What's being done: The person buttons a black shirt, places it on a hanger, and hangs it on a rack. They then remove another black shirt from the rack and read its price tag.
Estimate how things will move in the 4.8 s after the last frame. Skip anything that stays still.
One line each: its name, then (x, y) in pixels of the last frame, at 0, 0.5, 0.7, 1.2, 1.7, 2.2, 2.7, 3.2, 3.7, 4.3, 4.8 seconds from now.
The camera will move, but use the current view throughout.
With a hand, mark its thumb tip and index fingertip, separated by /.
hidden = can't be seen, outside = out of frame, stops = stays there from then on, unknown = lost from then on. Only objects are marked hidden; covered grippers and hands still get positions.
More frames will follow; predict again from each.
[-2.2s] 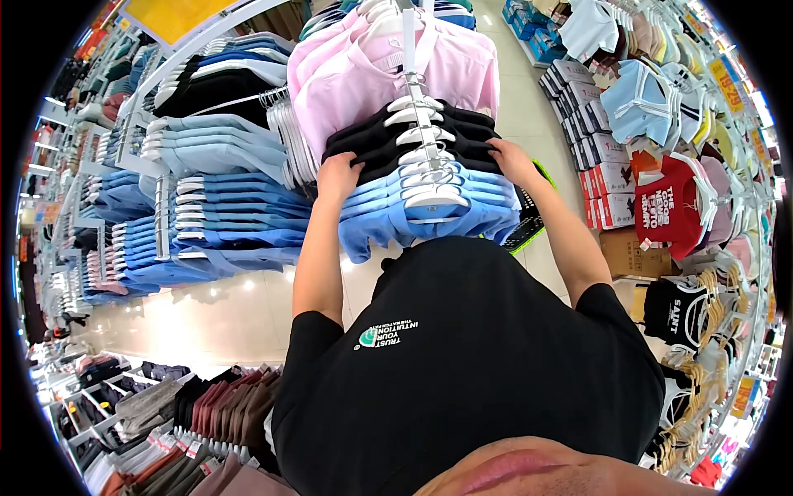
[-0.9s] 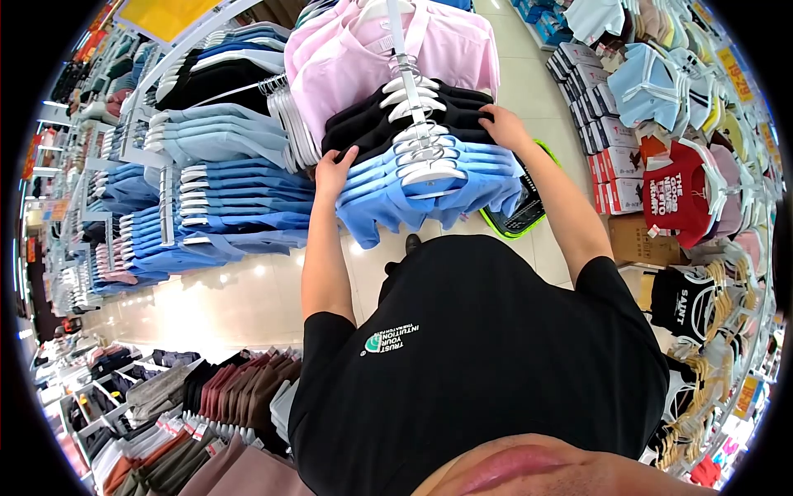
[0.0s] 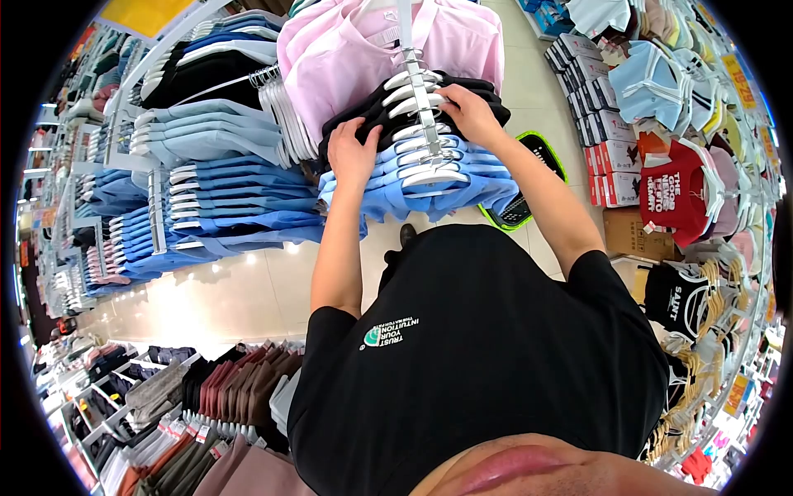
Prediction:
black button-up shirt on white hanger: (428, 115) (473, 113) (504, 116) (592, 137) (671, 192) (679, 253) (662, 274) (612, 267) (516, 283) (398, 323) (381, 320)
left hand: (377, 128)/(363, 121) (377, 140)/(355, 121) (376, 146)/(352, 129) (451, 129)/(423, 93) (608, 147)/(613, 103) (648, 219)/(638, 206) (642, 260)/(632, 244) (580, 264)/(569, 250) (490, 281)/(476, 270) (376, 312)/(356, 312) (320, 310)/(301, 313)
right hand: (441, 105)/(437, 95) (510, 79)/(507, 63) (552, 77)/(550, 58) (658, 107)/(662, 84) (712, 172)/(725, 156) (701, 242)/(713, 228) (682, 268)/(690, 255) (639, 257)/(642, 243) (549, 278)/(542, 263) (425, 318)/(404, 290) (474, 262)/(466, 235)

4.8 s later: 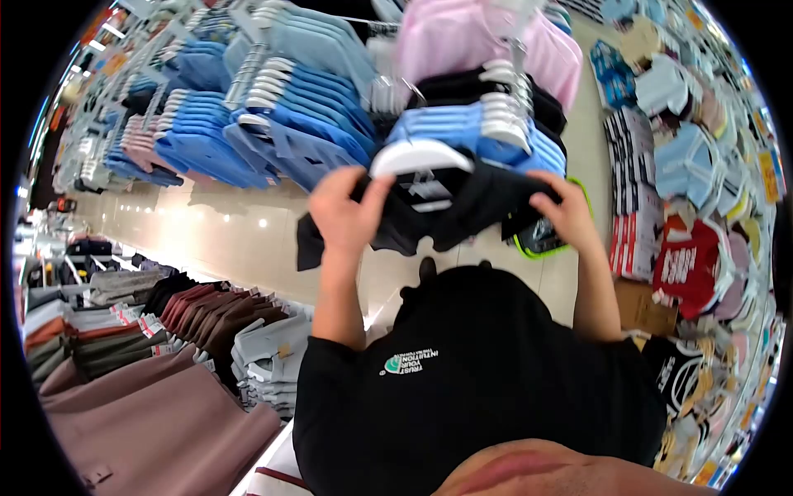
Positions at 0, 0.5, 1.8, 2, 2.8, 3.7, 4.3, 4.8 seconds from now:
black button-up shirt on white hanger: (434, 217) (531, 174) (616, 183) (630, 189) (584, 185) (587, 191) (592, 196) (602, 196)
left hand: (386, 176)/(363, 175) (496, 88)/(457, 83) (613, 103)/(587, 80) (624, 124)/(607, 99) (609, 142)/(595, 118) (598, 133)/(572, 108) (606, 141)/(580, 117) (621, 141)/(601, 121)
right hand: (530, 197)/(529, 173) (623, 160)/(613, 146) (707, 214)/(709, 210) (686, 209)/(691, 205) (587, 179)/(589, 166) (639, 165)/(642, 145) (643, 175)/(648, 152) (654, 174)/(659, 153)

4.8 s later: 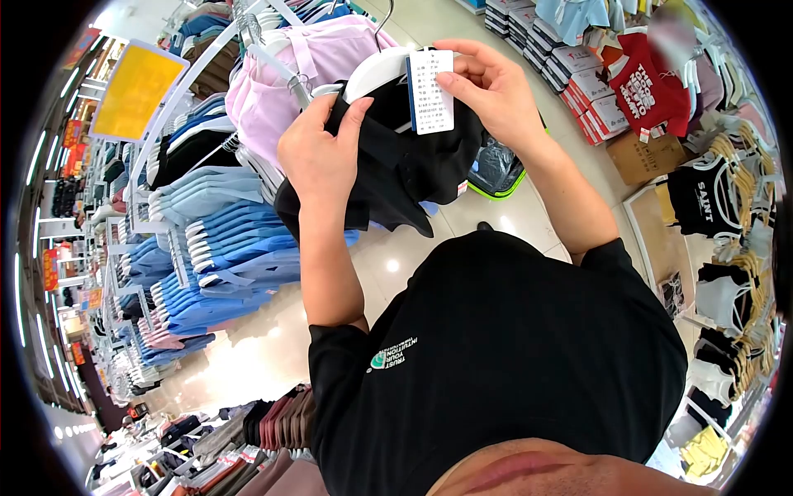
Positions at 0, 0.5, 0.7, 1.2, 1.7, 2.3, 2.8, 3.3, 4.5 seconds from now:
black button-up shirt on white hanger: (403, 161) (418, 140) (416, 139) (403, 150) (387, 165) (400, 167) (407, 175) (408, 168) (408, 189)
left hand: (368, 100)/(339, 106) (390, 74)/(363, 75) (393, 70)/(366, 71) (378, 84)/(352, 85) (360, 108)/(335, 111) (376, 117)/(350, 116) (380, 116)/(352, 117) (381, 108)/(355, 108) (379, 128)/(355, 142)
right hand: (440, 78)/(431, 50) (457, 74)/(449, 60) (447, 84)/(441, 75) (431, 104)/(426, 97) (414, 127)/(406, 121) (451, 105)/(444, 99) (457, 82)/(454, 74) (446, 86)/(440, 77) (438, 91)/(432, 80)

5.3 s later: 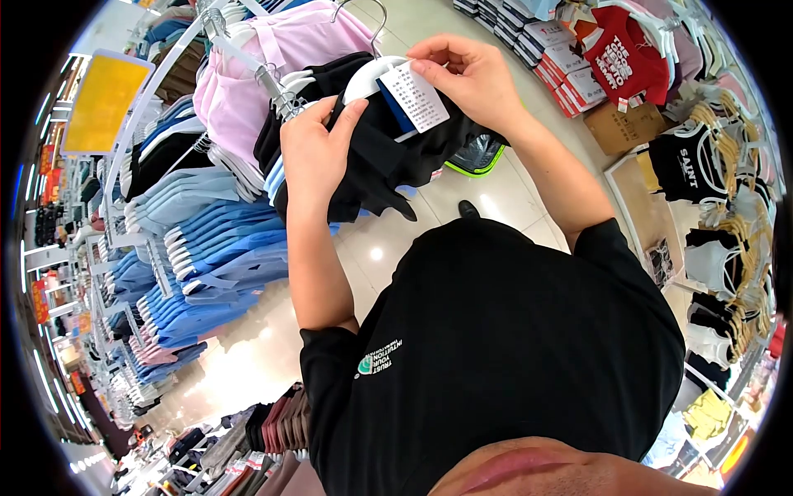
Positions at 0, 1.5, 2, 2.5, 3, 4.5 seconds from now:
black button-up shirt on white hanger: (387, 155) (357, 145) (374, 145) (455, 144) (433, 174) (380, 184)
left hand: (365, 102)/(341, 109) (322, 101)/(304, 116) (341, 106)/(321, 104) (380, 181)/(368, 177) (411, 204)/(396, 176) (296, 203)/(290, 200)
right hand: (416, 67)/(411, 59) (383, 98)/(373, 97) (451, 78)/(450, 63) (544, 85)/(556, 67) (526, 74)/(534, 52) (433, 115)/(434, 103)

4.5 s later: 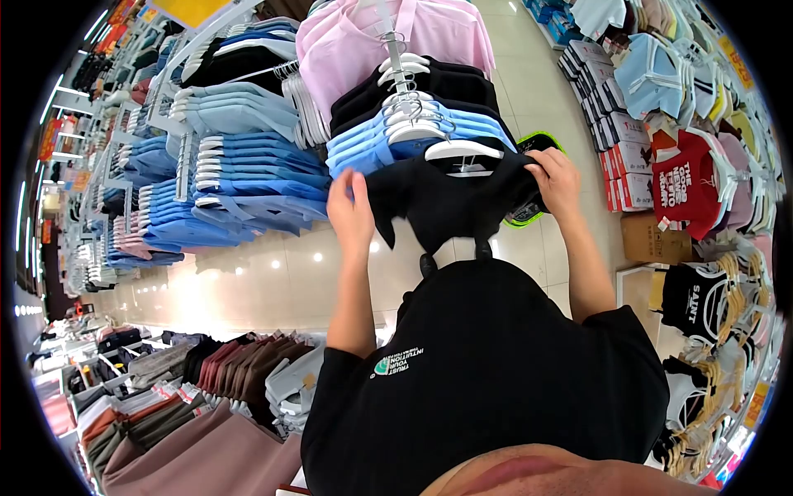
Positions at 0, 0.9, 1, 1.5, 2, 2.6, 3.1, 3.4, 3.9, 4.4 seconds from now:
black button-up shirt on white hanger: (452, 201) (494, 188) (491, 187) (487, 192) (485, 190) (440, 155) (396, 185) (407, 182) (443, 215) (453, 228)
left hand: (365, 176)/(357, 171) (396, 87)/(396, 95) (396, 93)/(396, 98) (393, 85)/(394, 87) (389, 88)/(393, 94) (373, 167)/(399, 165) unknown
right hand: (526, 166)/(532, 156) (558, 180)/(565, 173) (556, 178)/(563, 171) (555, 185)/(561, 178) (554, 189)/(561, 182) (579, 119)/(581, 110) (541, 99)/(540, 86) (501, 73)/(500, 63) (497, 124)/(501, 116) (492, 154)/(498, 148)

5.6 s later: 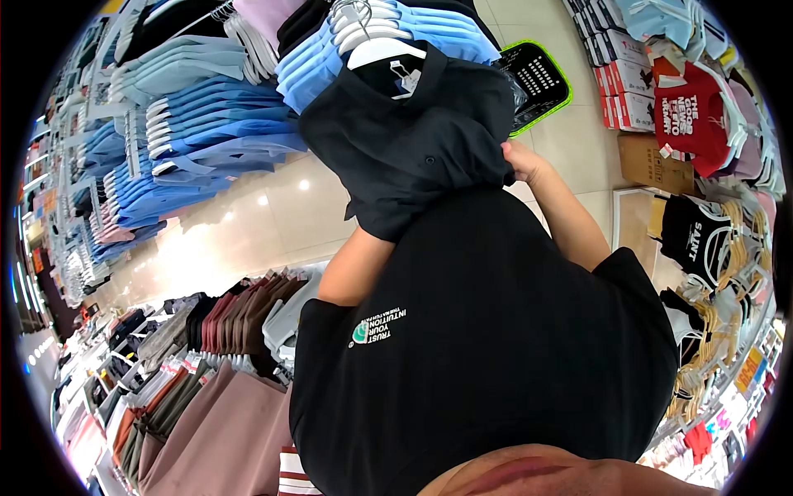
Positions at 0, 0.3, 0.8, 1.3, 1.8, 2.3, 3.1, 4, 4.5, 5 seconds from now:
black button-up shirt on white hanger: (415, 139) (411, 135) (406, 125) (390, 127) (391, 131) (384, 133) (422, 119) (414, 106) (428, 102) (427, 87)
right hand: (501, 145)/(468, 140) (480, 181)/(464, 160) (450, 183)/(434, 151) (446, 135)/(426, 144) (490, 87)/(450, 84) (429, 131)/(428, 118) (561, 71)/(550, 60) (532, 56)/(498, 50) (473, 177)/(477, 87) (466, 143)/(466, 99)

